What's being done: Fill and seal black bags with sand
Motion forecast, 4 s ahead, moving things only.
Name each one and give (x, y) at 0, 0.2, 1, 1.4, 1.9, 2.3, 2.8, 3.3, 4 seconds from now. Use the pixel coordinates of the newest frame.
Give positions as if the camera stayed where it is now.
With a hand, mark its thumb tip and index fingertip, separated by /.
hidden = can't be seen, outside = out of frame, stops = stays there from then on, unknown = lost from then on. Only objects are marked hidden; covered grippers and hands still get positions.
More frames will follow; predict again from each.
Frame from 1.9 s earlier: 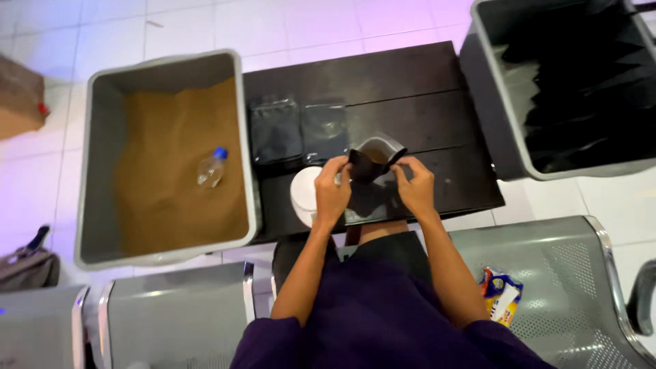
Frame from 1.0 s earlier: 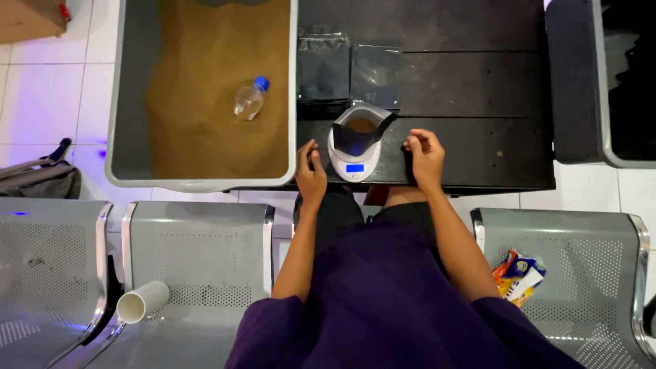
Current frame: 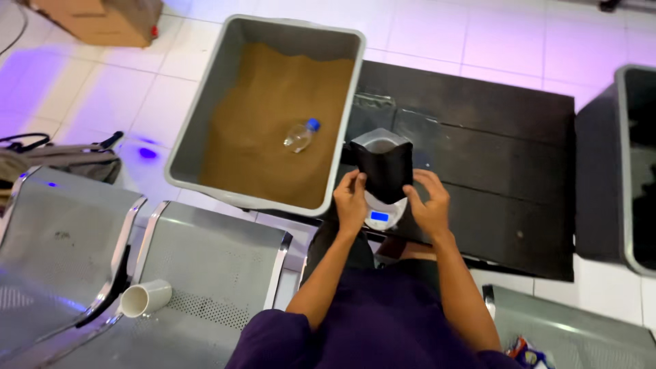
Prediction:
black stand-up pouch: (383, 167) (368, 148) (348, 133) (346, 134) (388, 152) (389, 181) (391, 180) (391, 180) (366, 149)
left hand: (360, 174)/(363, 173) (352, 163)/(356, 163) (344, 154)/(347, 151) (343, 157)/(337, 146) (357, 166)/(358, 155) (365, 192)/(363, 169) (351, 190)/(348, 171) (355, 189)/(352, 172) (356, 165)/(359, 162)
right hand: (404, 184)/(410, 177) (385, 191)/(408, 158) (375, 162)/(390, 133) (374, 171)/(386, 144) (399, 172)/(397, 175) (408, 190)/(410, 188) (427, 194)/(426, 186) (419, 195)/(419, 187) (387, 183)/(403, 151)

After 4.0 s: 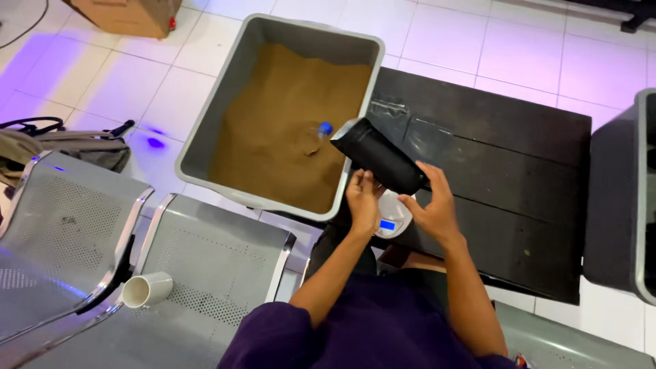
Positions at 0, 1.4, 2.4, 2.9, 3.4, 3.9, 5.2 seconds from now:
black stand-up pouch: (379, 158) (389, 168) (399, 192) (403, 192) (456, 207) (471, 215) (479, 215)
left hand: (368, 172)/(370, 169) (364, 179)/(367, 173) (357, 192)/(361, 181) (374, 192)/(373, 178) (436, 189)/(441, 188) (475, 217)/(476, 206) (485, 215)/(488, 211)
right hand: (399, 194)/(418, 163) (411, 187)/(413, 182) (430, 206)/(430, 202) (429, 200)/(431, 195) (488, 208)/(483, 210) (471, 220)/(480, 211) (481, 215)/(488, 213)

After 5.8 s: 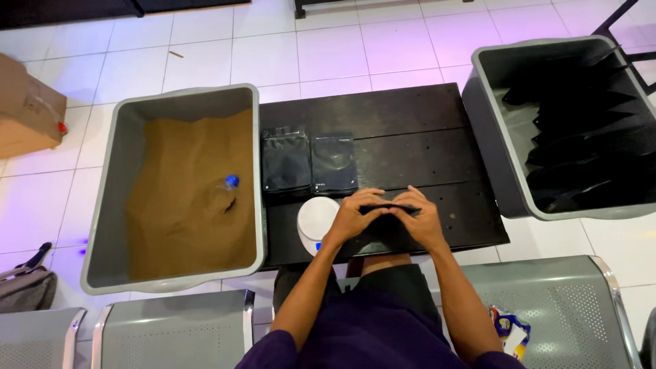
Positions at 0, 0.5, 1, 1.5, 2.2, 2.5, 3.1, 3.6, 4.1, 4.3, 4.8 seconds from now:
black stand-up pouch: (386, 212) (387, 210) (388, 205) (535, 101) (560, 94) (553, 96) hidden hidden hidden hidden hidden
black stand-up pouch: (333, 163) (333, 163) (333, 163) (333, 163) (333, 163) (333, 163) (333, 163) (333, 163) (352, 155) (375, 171) (354, 166)
left hand: (389, 210)/(389, 205) (377, 207)/(382, 203) (381, 194)/(383, 195) (528, 100)/(537, 88) (579, 75)/(581, 72) (569, 83)/(587, 62) (368, 185)/(371, 175) (296, 222)/(298, 213) (309, 208)/(295, 188) (329, 188)/(308, 163) (349, 189)/(348, 182)
right hand: (387, 208)/(391, 206) (396, 206)/(396, 202) (396, 219)/(407, 201) (533, 110)/(561, 93) (534, 103)/(580, 84) (526, 105)/(565, 88) (368, 199)/(366, 185) (330, 185)/(327, 168) (381, 150)/(376, 155) (424, 152)/(412, 159) (346, 197)/(352, 171)

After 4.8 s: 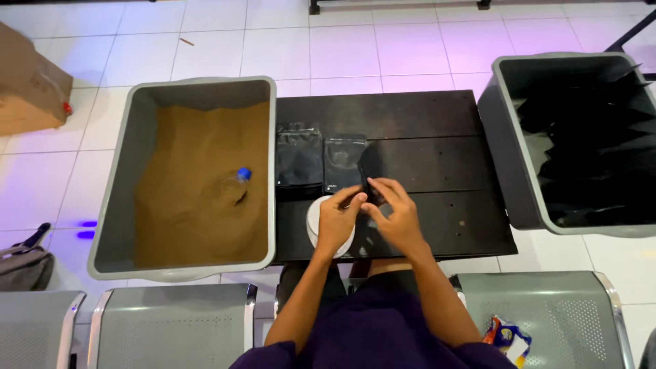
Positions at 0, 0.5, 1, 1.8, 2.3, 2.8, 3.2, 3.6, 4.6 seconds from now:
black stand-up pouch: (367, 172) (348, 183) (358, 175) (376, 185) (388, 193) (387, 198) (343, 180) (193, 190) (157, 203)
clear bottle scoop with blue cap: (236, 187) (236, 187) (236, 187) (236, 187) (236, 187) (236, 187) (236, 187) (236, 187) (210, 220)
left hand: (363, 195)/(363, 189) (370, 199)/(367, 202) (367, 199)/(364, 204) (342, 167)/(331, 155) (340, 173)/(339, 177) (370, 220)/(374, 178) (347, 207)/(326, 164) (214, 204)/(143, 187) (167, 210)/(103, 206)
right hand: (361, 204)/(368, 179) (374, 199)/(370, 186) (393, 191)/(389, 188) (395, 213)/(395, 221) (409, 214)/(408, 213) (404, 214)/(400, 193) (361, 187)/(360, 174) (245, 167)/(236, 157) (218, 236)/(221, 223)

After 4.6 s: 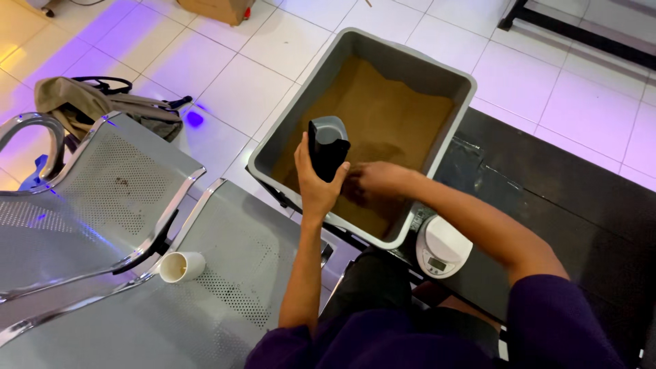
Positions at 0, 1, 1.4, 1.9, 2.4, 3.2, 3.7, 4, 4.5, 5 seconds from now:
black stand-up pouch: (328, 149) (351, 155) (344, 146) (348, 149) (354, 154) (349, 150) stops
clear bottle scoop with blue cap: (354, 187) (380, 117) (371, 151) (406, 127) (383, 123) (398, 122) (406, 121) (388, 113) (391, 108) (369, 187)
left hand: (346, 164)/(303, 132) (362, 175)/(334, 134) (357, 164)/(321, 130) (360, 168)/(328, 131) (363, 174)/(338, 131) (361, 169)/(328, 129) stops
right hand: (350, 203)/(357, 194) (397, 121)/(395, 114) (379, 159)/(371, 142) (424, 132)/(419, 115) (409, 116)/(403, 106) (367, 191)/(365, 180) (426, 125)/(418, 108) (414, 110)/(404, 97) (412, 106)/(406, 97) (368, 200)/(367, 187)

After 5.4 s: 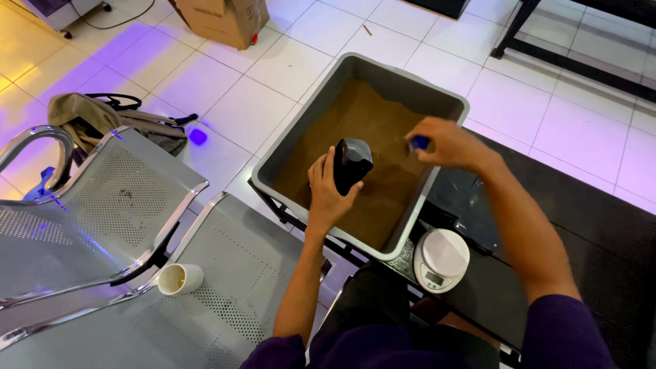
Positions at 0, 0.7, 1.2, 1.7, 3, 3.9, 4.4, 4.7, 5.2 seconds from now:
black stand-up pouch: (351, 165) (349, 164) (346, 163) (350, 164) (357, 169) (524, 289) (489, 253) (458, 250) (456, 248)
clear bottle scoop with blue cap: (404, 149) (376, 123) (390, 129) (403, 133) (376, 191) (369, 196) stops
left hand: (362, 186)/(332, 147) (361, 185)/(331, 148) (359, 183)/(327, 147) (360, 185)/(332, 148) (375, 189)/(337, 150) (507, 289)/(520, 259) (465, 245)/(473, 245) (425, 241)/(432, 231) (409, 247)/(418, 237)
right hand: (417, 154)/(409, 143) (397, 124)/(389, 118) (364, 203)/(357, 191) (420, 139)/(413, 121) (367, 185)/(372, 178) (532, 303)/(546, 299) (500, 270)/(506, 271) (470, 266)/(482, 254) (481, 275)/(491, 263)

